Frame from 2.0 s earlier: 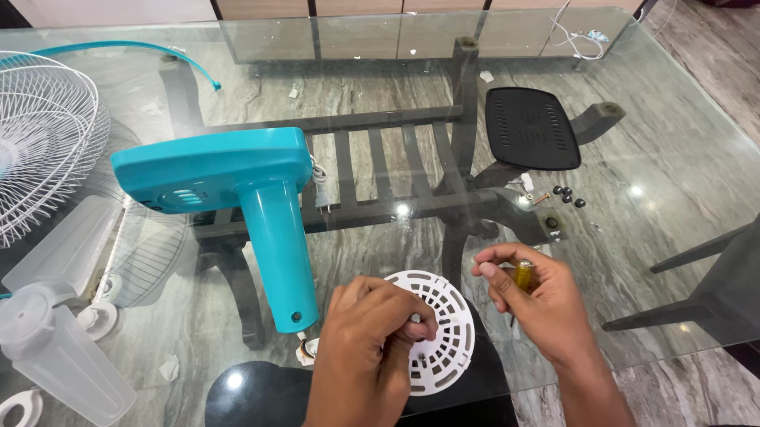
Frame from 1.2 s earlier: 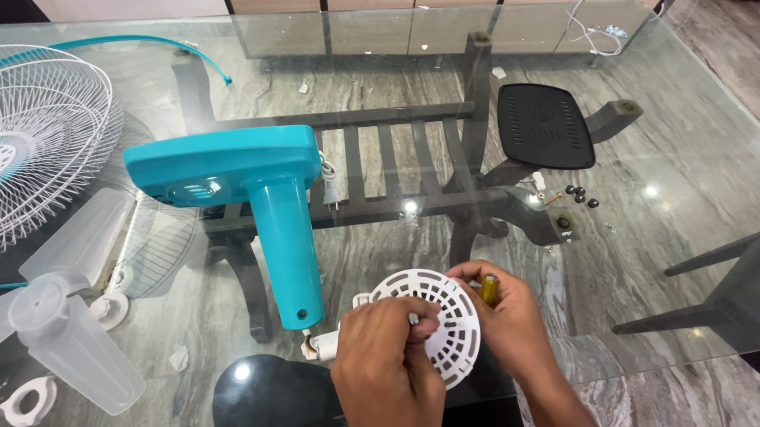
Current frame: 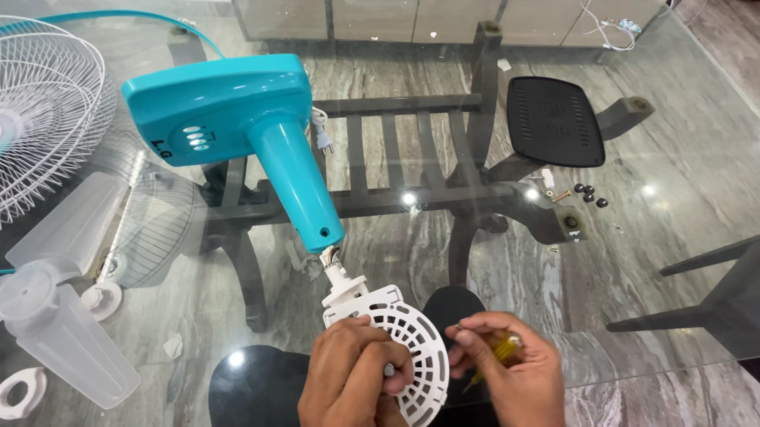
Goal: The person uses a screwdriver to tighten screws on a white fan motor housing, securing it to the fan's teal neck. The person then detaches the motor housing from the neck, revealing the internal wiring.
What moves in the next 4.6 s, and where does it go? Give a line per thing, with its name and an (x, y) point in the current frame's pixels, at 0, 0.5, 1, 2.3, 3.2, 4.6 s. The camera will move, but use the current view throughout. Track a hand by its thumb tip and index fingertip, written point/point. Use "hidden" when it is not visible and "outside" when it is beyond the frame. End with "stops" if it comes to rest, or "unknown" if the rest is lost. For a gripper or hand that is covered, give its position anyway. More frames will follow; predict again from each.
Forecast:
yellow screwdriver: (503, 350) (503, 355) (497, 349) (490, 358) (494, 368) (461, 410)
small metal screw: (457, 326) (454, 343) (452, 340) (443, 345) hidden hidden
left hand: (406, 359)/(397, 370) (407, 352)/(410, 366) (406, 343)/(400, 336) (401, 355)/(409, 365) (394, 355)/(408, 360) (391, 369)/(408, 369)
right hand: (464, 332)/(463, 323) (466, 342)/(461, 337) (458, 336)/(456, 328) (450, 341)/(448, 335) (444, 348)/(439, 332) (426, 391)/(412, 360)

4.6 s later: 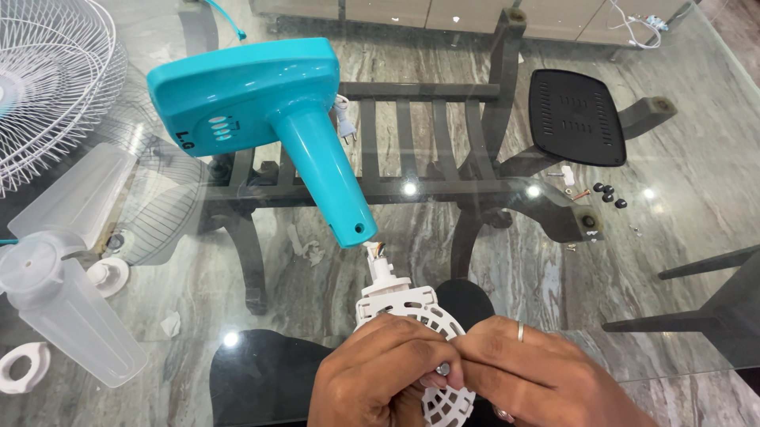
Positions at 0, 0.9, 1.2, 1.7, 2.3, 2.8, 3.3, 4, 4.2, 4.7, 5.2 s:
yellow screwdriver: (503, 414) (502, 409) (503, 409) (450, 321) (471, 302) (474, 300) (470, 330) (496, 302) (494, 307) (479, 331) (501, 343)
white fan motor housing: (422, 356) (424, 359) (424, 357) (392, 291) (395, 296) (392, 301) (393, 314) (405, 318) (403, 316) (403, 318) (407, 328)
teal fan base with neck: (275, 116) (275, 116) (275, 116) (276, 111) (267, 112) (259, 118) stops
left hand: (425, 367)/(445, 369) (428, 368)/(450, 368) (426, 366)/(449, 365) (386, 289)/(412, 274) (394, 282)/(416, 273) (397, 290)/(417, 279) (402, 306)/(423, 296) (415, 324)/(441, 309) (412, 325)/(438, 306) (415, 326)/(437, 311) (417, 333)/(438, 315)
right hand: (465, 392)/(450, 359) (473, 395)/(460, 364) (467, 392)/(468, 371) (425, 318)/(423, 287) (430, 300)/(423, 276) (433, 302)/(424, 279) (433, 314)/(438, 290) (444, 320)/(447, 313) (445, 319)/(442, 306) (440, 316)/(450, 301) (454, 330)/(456, 313)

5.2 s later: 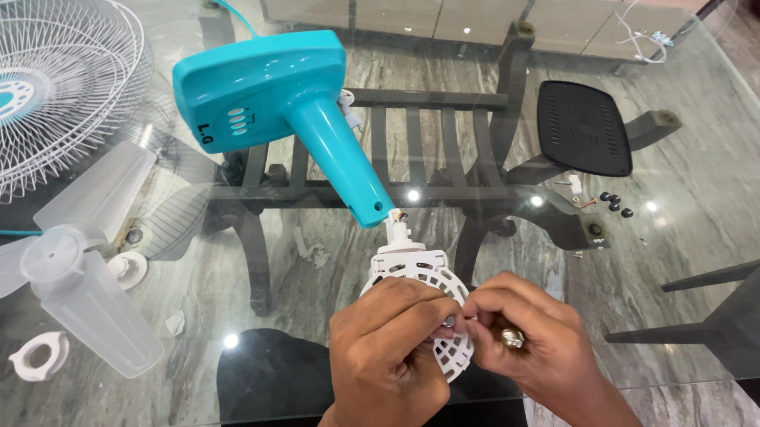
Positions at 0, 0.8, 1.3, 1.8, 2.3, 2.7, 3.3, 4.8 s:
yellow screwdriver: (509, 338) (512, 351) (514, 333) (515, 322) (513, 316) (560, 309) (534, 298) (543, 336)
white fan motor housing: (419, 318) (418, 330) (417, 332) (414, 335) (416, 328) (420, 329) (426, 334) (423, 337)
left hand: (429, 324)/(450, 305) (433, 345)/(455, 328) (438, 346)/(464, 332) (449, 354)/(464, 342) (429, 335)/(453, 324) (416, 336)/(446, 321) (416, 338)/(446, 315) (421, 346)/(454, 326)
right hand: (463, 326)/(464, 309) (463, 344)/(462, 314) (463, 354)/(471, 347) (465, 345)/(475, 342) (457, 335)/(465, 321) (576, 295)/(547, 262) (512, 296)/(532, 280) (509, 356)/(568, 296)

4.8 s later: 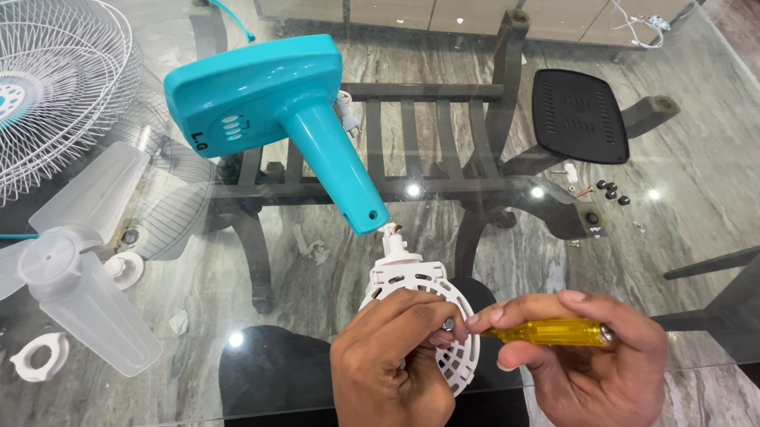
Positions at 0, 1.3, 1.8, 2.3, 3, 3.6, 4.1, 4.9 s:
yellow screwdriver: (544, 332) (505, 331) (506, 340) (525, 337) (481, 327) (524, 315) (515, 314) (513, 344)
right hand: (510, 352)/(570, 292) (524, 331)/(512, 298) (491, 363)/(523, 316) (509, 341)/(540, 300) (494, 341)/(513, 295) (526, 321)/(547, 280) (520, 322)/(544, 280) (488, 372)/(523, 312)

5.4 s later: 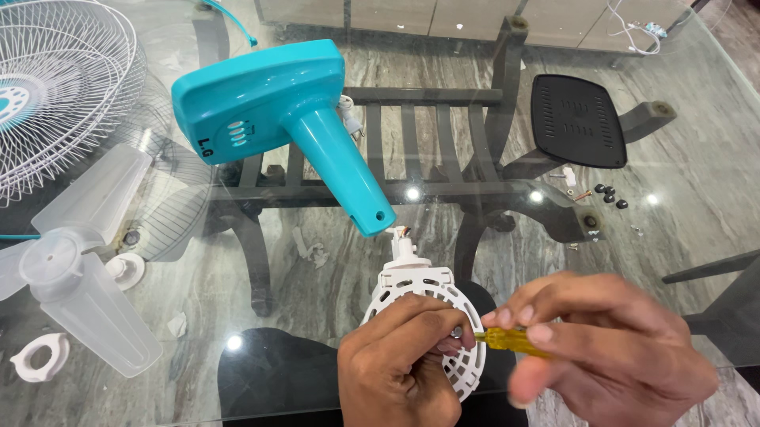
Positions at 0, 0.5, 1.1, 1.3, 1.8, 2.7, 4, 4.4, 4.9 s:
yellow screwdriver: (513, 340) (516, 340) (509, 337) (520, 340) (512, 336) (498, 330) (509, 321) (502, 319) (516, 316)
left hand: (433, 340)/(462, 327) (430, 341)/(464, 324) (430, 341)/(463, 318) (428, 342)/(462, 323) (420, 338)/(451, 324) (425, 335)/(456, 321) (423, 334)/(459, 319) (426, 335)/(459, 318) (416, 339)/(454, 327)
right hand: (515, 376)/(539, 328) (519, 377)/(545, 329) (518, 357)/(536, 323) (498, 376)/(530, 321) (530, 371)/(508, 359) (482, 341)/(507, 295) (513, 316)/(522, 280) (499, 337)/(519, 297) (497, 348)/(543, 292)

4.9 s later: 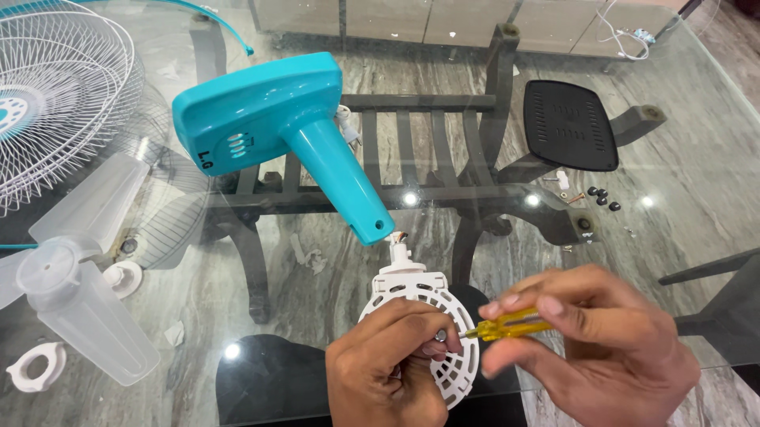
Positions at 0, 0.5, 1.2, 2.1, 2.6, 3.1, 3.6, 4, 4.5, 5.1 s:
yellow screwdriver: (511, 325) (504, 318) (515, 324) (553, 320) (489, 385) (468, 353) (606, 264) (586, 254) (555, 248) (537, 246)
white fan motor housing: (420, 340) (421, 340) (419, 339) (418, 338) (409, 334) (396, 334) (392, 310) (379, 314) (377, 267) (369, 247)
teal fan base with neck: (285, 129) (285, 129) (285, 129) (285, 129) (295, 132) (300, 127) (294, 123) (294, 119) (296, 116) (281, 108)
small metal screw: hidden hidden hidden hidden (439, 330) (432, 318) (423, 308) (412, 314) (406, 264) (397, 240)
left hand: (412, 349)/(450, 336) (422, 343)/(452, 332) (416, 349)/(449, 332) (413, 331)/(442, 325) (405, 348)/(419, 310) (452, 408)/(409, 313) (383, 364)/(353, 301) (410, 354)/(370, 306) (407, 326)/(329, 256) (405, 323)/(317, 236)
right hand: (493, 357)/(537, 301) (502, 335)/(536, 293) (504, 352)/(542, 301) (556, 310)/(623, 277) (447, 412)/(466, 324) (430, 377)/(442, 305) (579, 259)/(588, 238) (563, 247)/(572, 243) (538, 244)/(540, 233) (528, 243)/(521, 225)

